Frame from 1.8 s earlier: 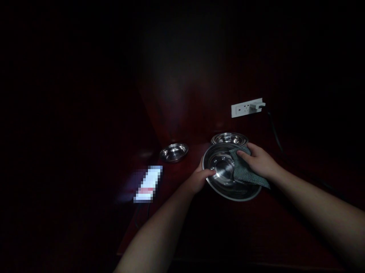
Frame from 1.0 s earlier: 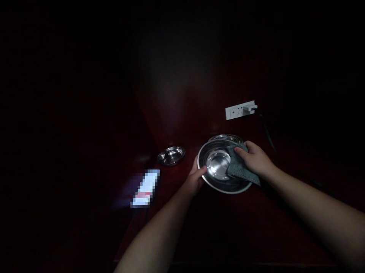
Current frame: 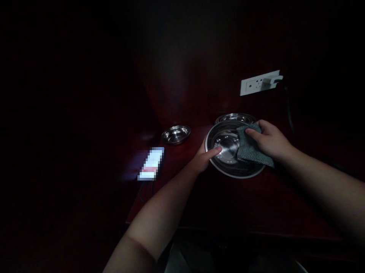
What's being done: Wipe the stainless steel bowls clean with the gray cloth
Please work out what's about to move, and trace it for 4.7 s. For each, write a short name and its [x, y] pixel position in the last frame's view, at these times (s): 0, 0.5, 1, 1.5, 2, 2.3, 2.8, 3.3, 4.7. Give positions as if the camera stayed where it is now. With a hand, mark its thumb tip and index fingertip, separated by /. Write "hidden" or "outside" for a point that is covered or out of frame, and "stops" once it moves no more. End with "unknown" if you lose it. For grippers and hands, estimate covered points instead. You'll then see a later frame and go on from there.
left hand: [222, 149]/[218, 132] [221, 147]/[214, 130] [219, 149]/[217, 133] [214, 142]/[209, 128] [217, 144]/[215, 132] [217, 144]/[221, 139] [203, 132]/[220, 129] [217, 143]/[218, 134] [216, 142]/[220, 133]
right hand: [245, 131]/[250, 133] [245, 130]/[245, 130] [242, 134]/[239, 132] [245, 130]/[244, 130] [244, 132]/[240, 129] [243, 134]/[239, 131] [245, 131]/[244, 133] stops

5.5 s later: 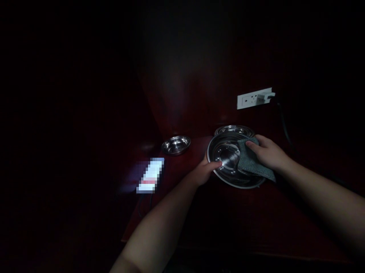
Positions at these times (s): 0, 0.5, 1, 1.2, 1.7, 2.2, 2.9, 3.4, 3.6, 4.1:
large stainless steel bowl: [237, 160] [236, 161] [233, 158] [233, 158] [235, 161] [237, 166] [235, 162] [235, 156] [235, 159] [233, 153]
left hand: [223, 164]/[222, 150] [221, 158]/[216, 144] [221, 159]/[214, 143] [222, 160]/[214, 143] [221, 160]/[217, 144] [220, 161]/[220, 147] [208, 153]/[217, 149] [222, 168]/[224, 160] [220, 168]/[222, 158] [216, 157]/[217, 151]
right hand: [246, 143]/[244, 143] [245, 142]/[245, 143] [245, 141]/[245, 143] [245, 141]/[244, 142] [244, 142]/[243, 143] [242, 144]/[240, 142] [244, 141]/[247, 144] [248, 139]/[253, 144] [246, 140]/[251, 144] [250, 137]/[255, 142]

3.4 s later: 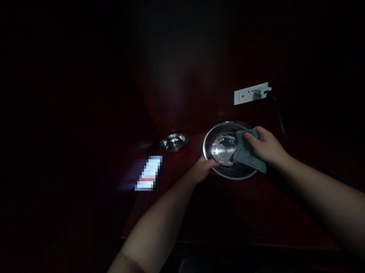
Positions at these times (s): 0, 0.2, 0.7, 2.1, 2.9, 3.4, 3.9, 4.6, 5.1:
left hand: [219, 164]/[221, 155] [217, 163]/[219, 153] [213, 153]/[214, 147] [216, 156]/[216, 151] [219, 158]/[210, 139] [218, 158]/[214, 142] [214, 155]/[208, 143] [216, 155]/[210, 139] [223, 160]/[209, 136]
right hand: [244, 134]/[249, 139] [243, 135]/[248, 139] [247, 132]/[251, 137] [240, 137]/[245, 140] [243, 134]/[248, 138] [238, 141]/[241, 138] [238, 138]/[242, 139] [240, 137]/[244, 140] [244, 134]/[248, 138]

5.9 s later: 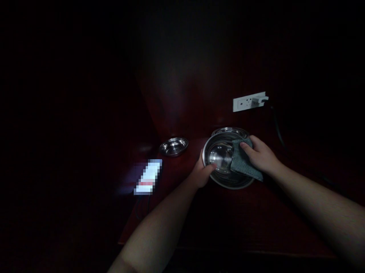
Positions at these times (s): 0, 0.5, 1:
large stainless steel bowl: [230, 161] [229, 161] [227, 154]
left hand: [217, 165]/[213, 149] [216, 164]/[209, 144] [220, 165]/[209, 142]

